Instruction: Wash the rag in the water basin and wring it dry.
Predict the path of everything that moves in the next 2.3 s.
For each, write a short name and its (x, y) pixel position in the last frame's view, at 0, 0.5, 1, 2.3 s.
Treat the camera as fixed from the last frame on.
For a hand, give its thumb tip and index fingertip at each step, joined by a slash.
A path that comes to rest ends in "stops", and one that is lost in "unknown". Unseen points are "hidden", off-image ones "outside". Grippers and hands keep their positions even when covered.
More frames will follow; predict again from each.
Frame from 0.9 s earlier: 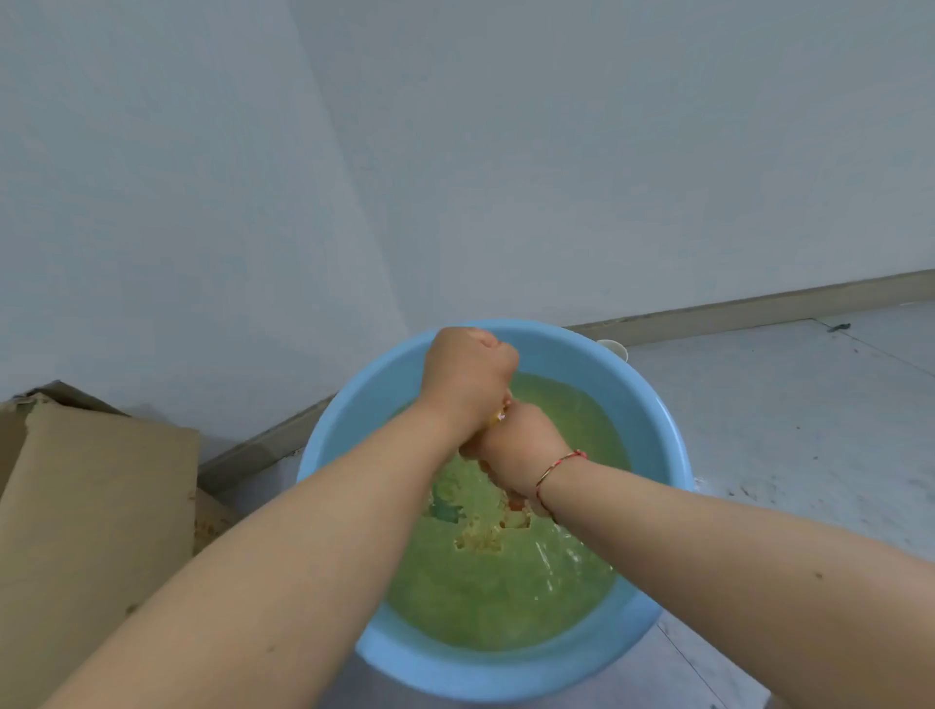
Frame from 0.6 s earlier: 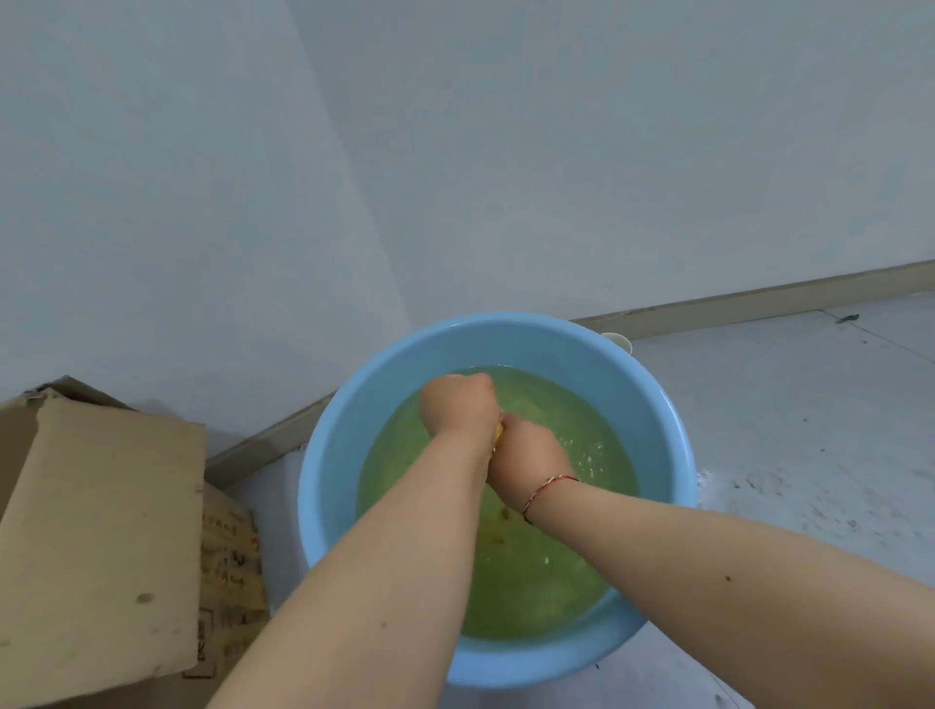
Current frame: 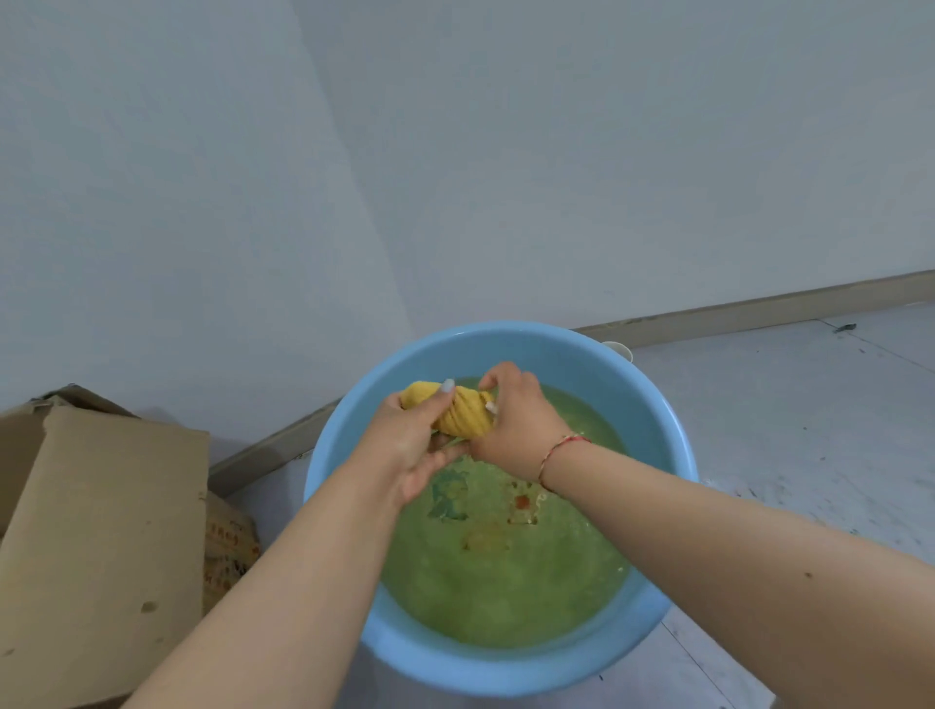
yellow and gray rag: (456, 411) (461, 355) (457, 434) (657, 285)
left hand: (456, 386)/(450, 394) (462, 397)/(445, 367) (436, 351)/(479, 390) (579, 272)/(600, 266)
right hand: (465, 437)/(480, 392) (571, 249)/(508, 292) (489, 351)/(476, 371) (699, 269)/(710, 257)

